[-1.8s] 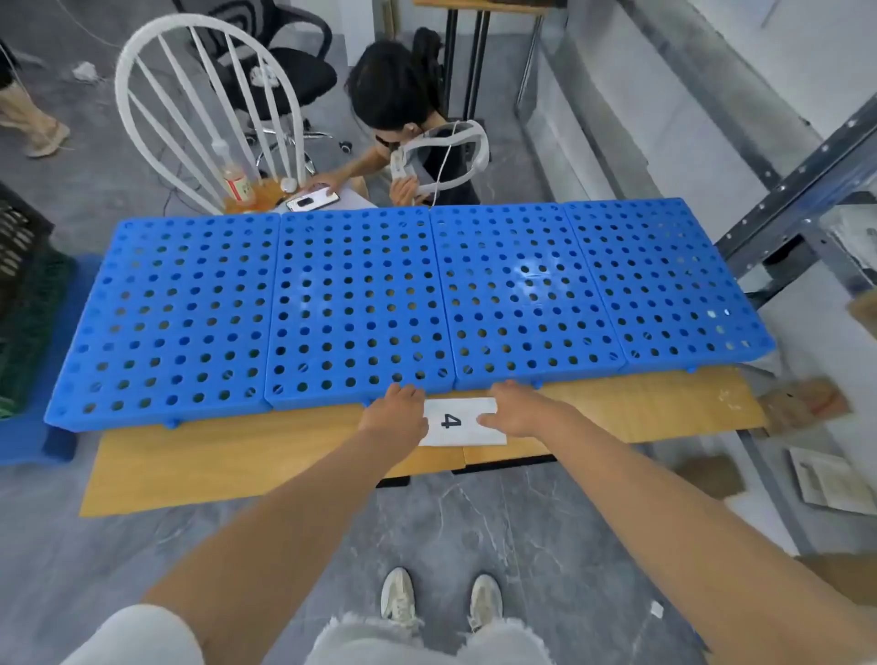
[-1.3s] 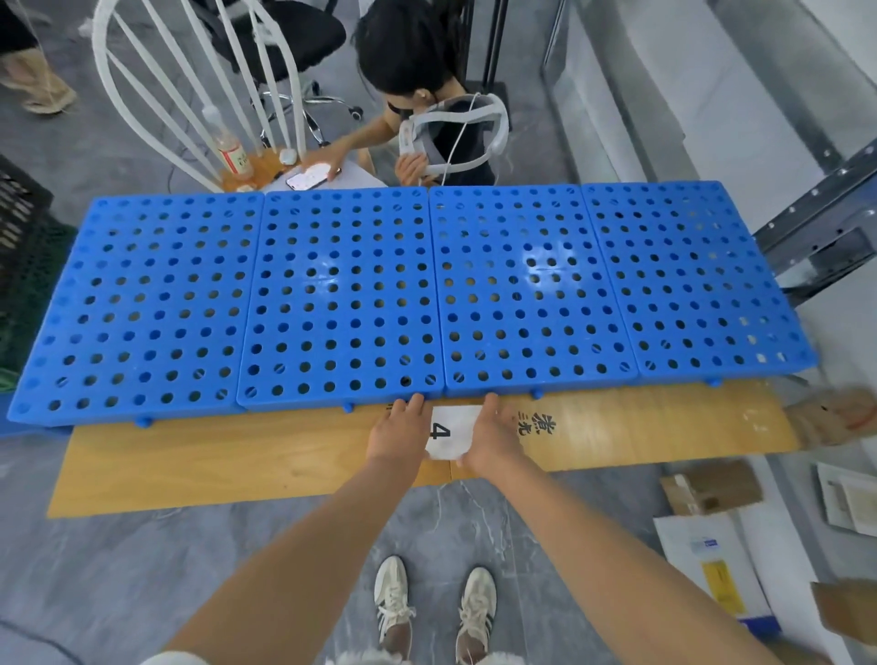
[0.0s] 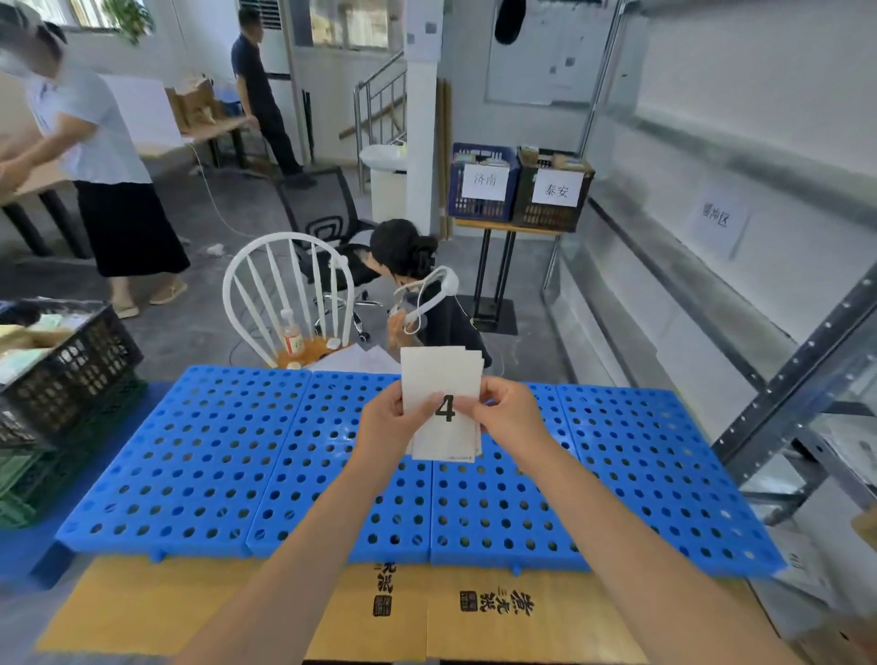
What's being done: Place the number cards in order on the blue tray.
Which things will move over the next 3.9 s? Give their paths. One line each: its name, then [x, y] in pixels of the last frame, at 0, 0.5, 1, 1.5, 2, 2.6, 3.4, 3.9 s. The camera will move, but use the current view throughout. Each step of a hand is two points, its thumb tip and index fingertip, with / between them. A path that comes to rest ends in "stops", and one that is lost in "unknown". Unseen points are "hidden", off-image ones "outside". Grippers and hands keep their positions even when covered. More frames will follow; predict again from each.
white number card 4: [445, 406] [484, 399] [549, 405] [685, 501] [758, 614] [719, 633] [709, 640] [709, 640]
white number card 3: hidden hidden [492, 403] [604, 485] [688, 507] [670, 551] [708, 549] [676, 544]
left hand: [435, 392]/[435, 386] [444, 387]/[451, 404] [474, 393]/[475, 399] [585, 466]/[583, 476] [662, 492]/[651, 497] [643, 536]/[638, 537] [678, 531]/[666, 526] [593, 532]/[590, 538]
right hand: [456, 398]/[460, 398] [499, 394]/[496, 402] [563, 401]/[563, 416] [719, 493]/[711, 500] [772, 600]/[785, 623] [725, 610]/[748, 627] [701, 522]/[695, 513] [676, 519]/[672, 519]

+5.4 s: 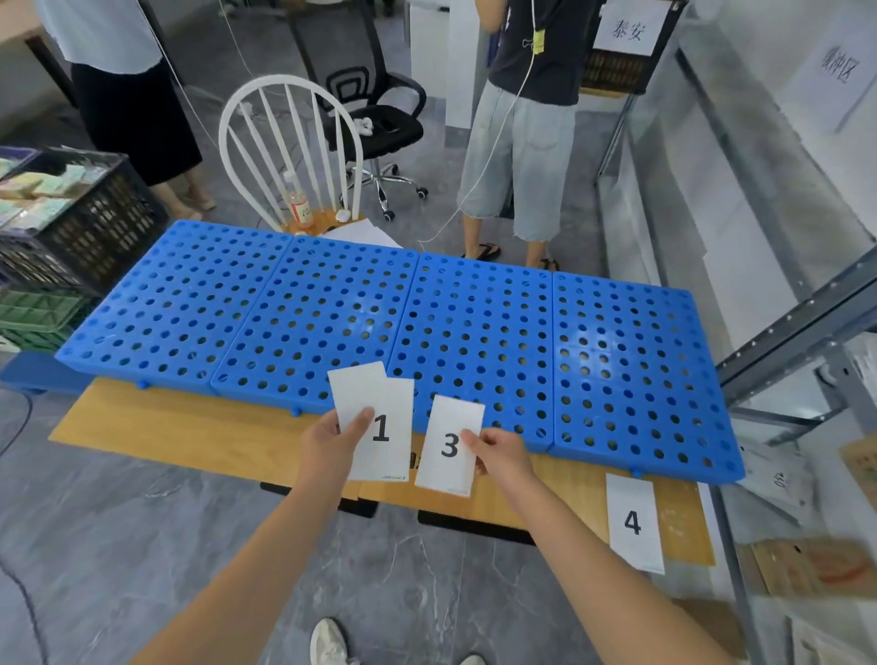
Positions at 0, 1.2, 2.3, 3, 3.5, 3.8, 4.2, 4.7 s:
white number card 4: [633, 522] [633, 522] [688, 462] [627, 426] stops
white number card 3: [449, 446] [460, 401] stops
white number card 1: [381, 429] [423, 383] [592, 384] [538, 387] [380, 329] [241, 317] [117, 316] [128, 331]
white number card 2: [351, 384] [406, 324] [632, 330] [560, 333] [305, 290] [111, 335] outside outside
left hand: [369, 407]/[372, 410] [418, 358]/[418, 370] [596, 357]/[592, 362] [539, 360]/[537, 368] [341, 306]/[356, 320] [170, 315]/[193, 328] outside/[17, 364] outside
right hand: [465, 432]/[468, 452] [593, 416]/[596, 428] [710, 484]/[709, 488] [640, 392]/[640, 412] [383, 322]/[405, 341] [230, 307]/[255, 325] [105, 310]/[116, 314] [123, 318]/[128, 328]

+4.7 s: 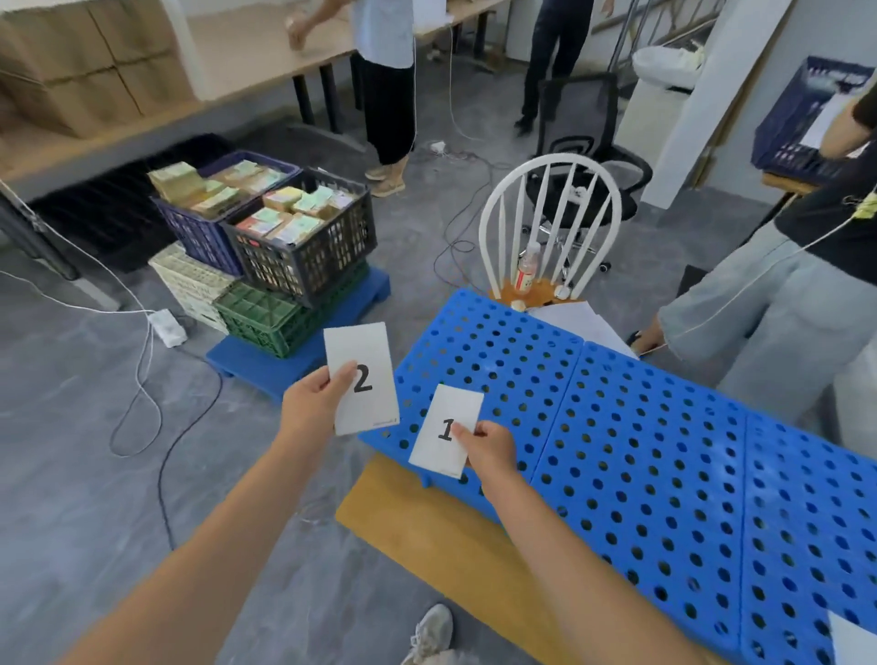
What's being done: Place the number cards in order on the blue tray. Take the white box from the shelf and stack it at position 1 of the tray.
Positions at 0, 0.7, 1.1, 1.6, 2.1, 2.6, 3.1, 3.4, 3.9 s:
white number card 1: [447, 431] [455, 444] stops
white number card 2: [362, 378] [420, 340] [464, 363] [608, 418] [637, 526] [631, 546] stops
left hand: [354, 364]/[361, 371] [415, 325]/[419, 336] [461, 347]/[462, 366] [537, 357]/[555, 373] [578, 366]/[598, 389] [603, 393]/[620, 419] outside outside unknown
right hand: [457, 423]/[458, 435] [462, 435]/[475, 454] [507, 364]/[495, 382] [631, 431]/[632, 438] [654, 530]/[668, 559] [656, 551]/[680, 582] outside unknown

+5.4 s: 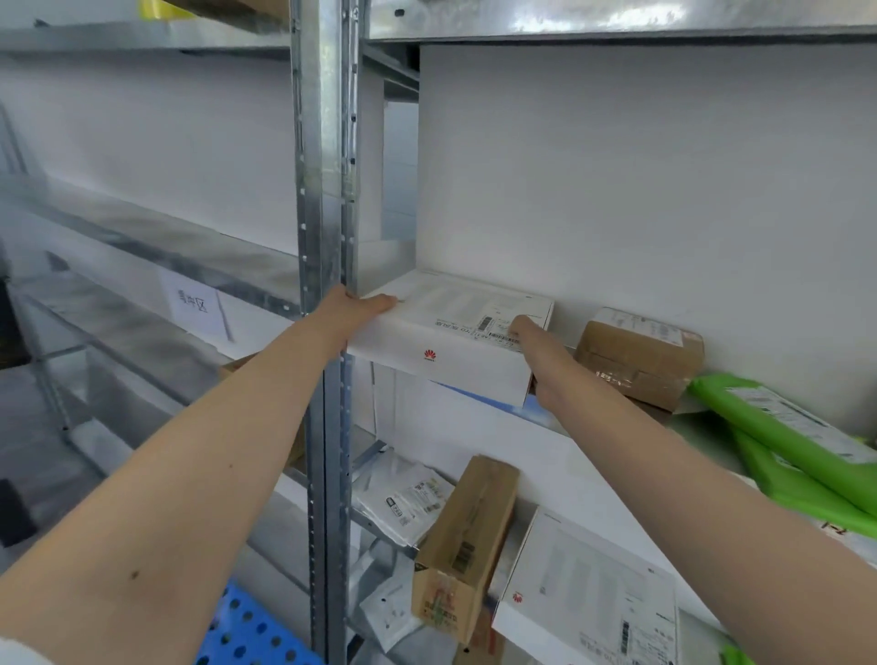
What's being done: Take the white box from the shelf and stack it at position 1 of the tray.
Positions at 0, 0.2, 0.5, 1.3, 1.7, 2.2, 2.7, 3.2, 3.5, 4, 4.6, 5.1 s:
white box with red logo: [455, 329] [444, 329] [433, 362] hidden hidden hidden hidden hidden hidden hidden hidden hidden
left hand: [401, 292]/[362, 299] [377, 300]/[348, 302] [301, 341]/[285, 341] unknown
right hand: [511, 332]/[509, 337] [505, 334]/[518, 339] [503, 353]/[507, 331] unknown

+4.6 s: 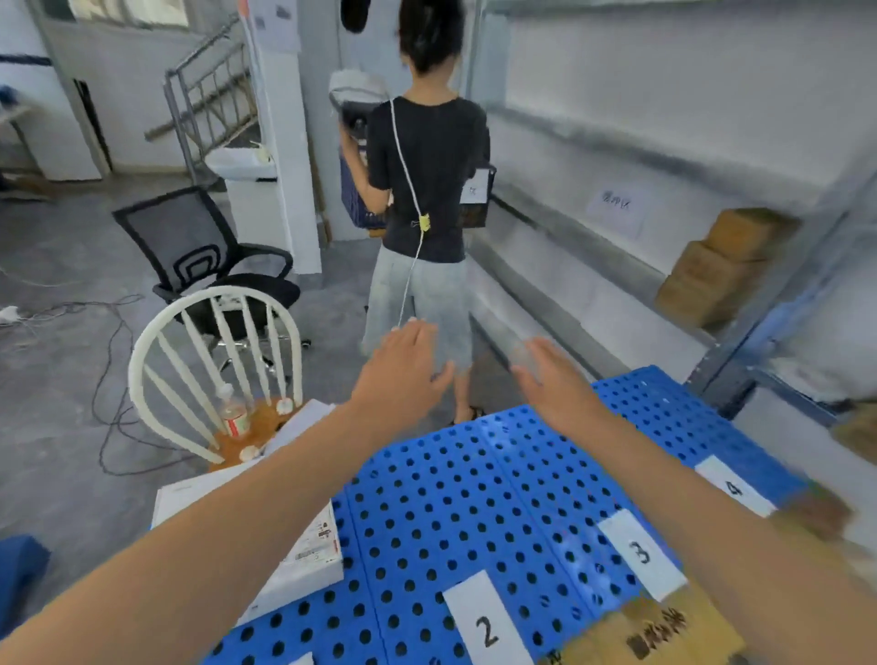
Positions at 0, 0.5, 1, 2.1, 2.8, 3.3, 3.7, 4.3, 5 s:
left hand: [451, 355]/[436, 325] outside outside outside outside outside outside outside outside
right hand: [514, 363]/[525, 348] outside outside outside outside outside outside outside outside

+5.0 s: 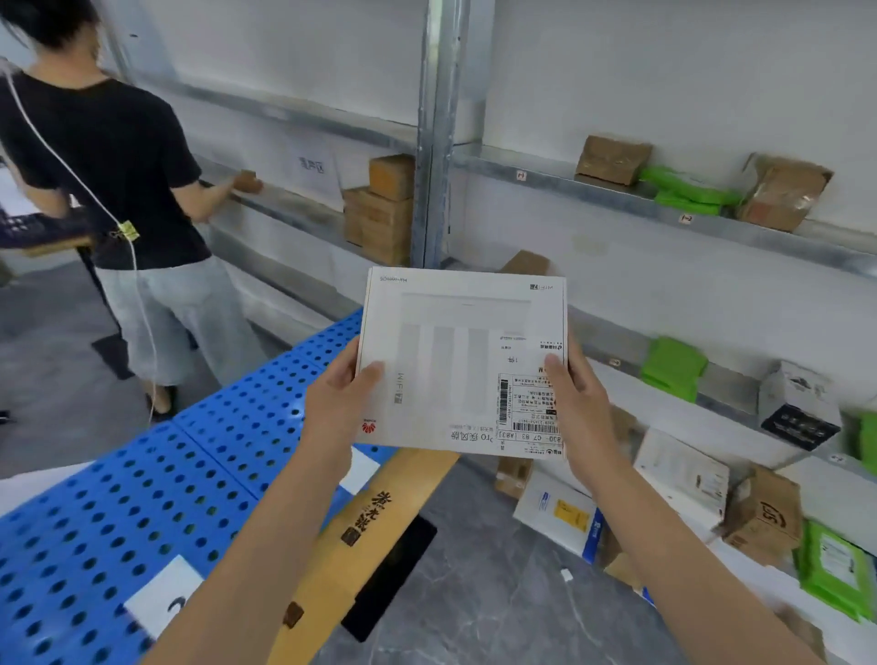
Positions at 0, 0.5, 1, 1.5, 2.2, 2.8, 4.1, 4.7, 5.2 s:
white box with red logo: [463, 362] [141, 397] outside outside outside outside hidden hidden hidden
left hand: [375, 362]/[368, 331] [12, 437]/outside outside outside outside outside [838, 443]/[809, 397] [855, 491]/[836, 457] [724, 461]/[712, 443]
right hand: [548, 355]/[554, 323] [252, 358]/[255, 316] [5, 421]/[10, 388] outside outside outside [867, 482]/outside [874, 513]/outside [756, 484]/[761, 470]

